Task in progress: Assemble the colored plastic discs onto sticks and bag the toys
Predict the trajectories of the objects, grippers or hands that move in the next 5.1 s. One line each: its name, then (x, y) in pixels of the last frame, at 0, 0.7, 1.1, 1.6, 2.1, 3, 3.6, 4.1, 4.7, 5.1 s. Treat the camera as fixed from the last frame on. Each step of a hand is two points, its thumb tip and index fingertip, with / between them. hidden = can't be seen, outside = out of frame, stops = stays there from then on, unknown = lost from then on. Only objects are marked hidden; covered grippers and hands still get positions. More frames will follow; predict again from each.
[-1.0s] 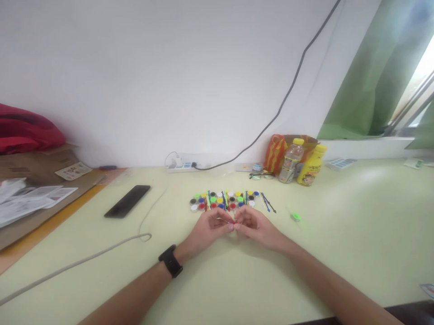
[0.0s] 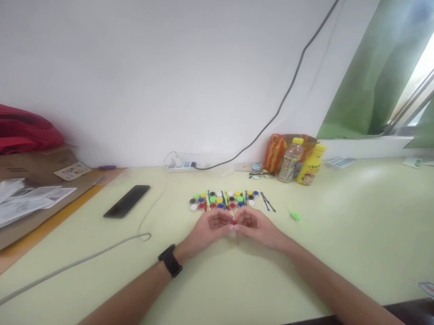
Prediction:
right hand: (234, 228)/(238, 225) (241, 214)/(240, 228) (237, 223)/(243, 224) (238, 218)/(239, 209) (238, 215)/(239, 224) (242, 212)/(237, 201) (240, 214)/(236, 214) (242, 212)/(241, 230) (237, 220)/(234, 220) (241, 211)/(244, 228)

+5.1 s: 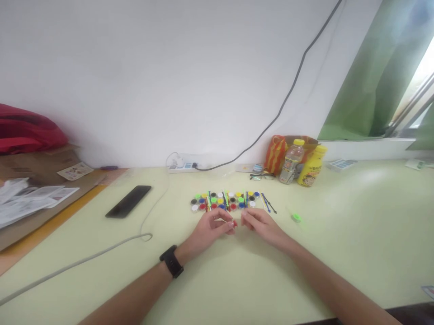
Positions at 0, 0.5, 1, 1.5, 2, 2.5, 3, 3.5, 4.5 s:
right hand: (242, 212)/(245, 229) (237, 222)/(231, 215) (239, 219)/(235, 216) (243, 212)/(247, 226) (237, 226)/(234, 217) (239, 218)/(240, 219) (243, 216)/(246, 230) (237, 222)/(233, 214) (238, 220)/(236, 215)

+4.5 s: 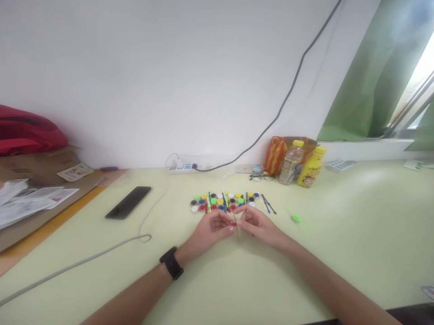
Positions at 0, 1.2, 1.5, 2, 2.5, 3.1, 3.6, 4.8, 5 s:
right hand: (238, 221)/(236, 216) (242, 211)/(237, 208) (247, 207)/(239, 216) (247, 205)/(240, 213) (247, 206)/(238, 212) (245, 207)/(233, 211) (245, 207)/(241, 200) (241, 211)/(238, 208) (252, 203)/(261, 225)

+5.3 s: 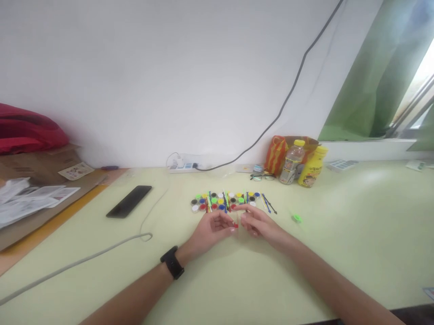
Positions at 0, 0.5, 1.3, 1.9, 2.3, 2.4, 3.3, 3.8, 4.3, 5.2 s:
right hand: (242, 215)/(236, 213) (243, 212)/(239, 199) (244, 210)/(254, 238) (241, 219)/(237, 209) (241, 223)/(247, 224) (239, 224)/(242, 218) (241, 218)/(235, 211) (251, 206)/(241, 200) (243, 213)/(233, 209) (240, 218)/(234, 219)

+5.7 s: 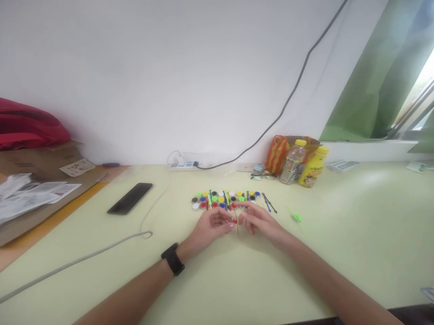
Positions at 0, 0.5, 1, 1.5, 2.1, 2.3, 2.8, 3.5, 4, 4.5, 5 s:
right hand: (244, 213)/(236, 209) (253, 206)/(256, 231) (243, 214)/(234, 211) (245, 209)/(239, 216) (245, 212)/(236, 214) (246, 210)/(236, 207) (244, 210)/(239, 225) (246, 210)/(238, 220) (246, 206)/(260, 238) (243, 211)/(236, 220) (243, 210)/(245, 227)

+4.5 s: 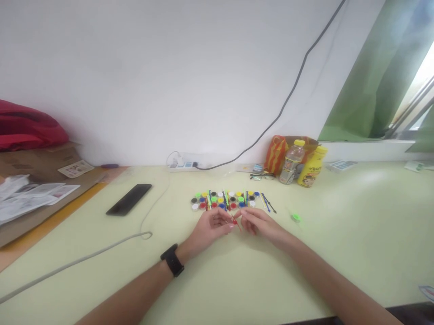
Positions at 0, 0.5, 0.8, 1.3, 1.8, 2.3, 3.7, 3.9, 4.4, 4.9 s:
red plastic stick with disc: (235, 221) (234, 221) (238, 224) (249, 229) (287, 225) (281, 218) hidden hidden hidden hidden
right hand: (243, 212)/(236, 220) (242, 210)/(245, 228) (237, 221)/(240, 230) (248, 229)/(256, 233) (283, 224)/(286, 223) (271, 208)/(269, 206) (260, 214)/(257, 205) (260, 214)/(257, 208) (264, 203)/(261, 200) (261, 207)/(252, 201)

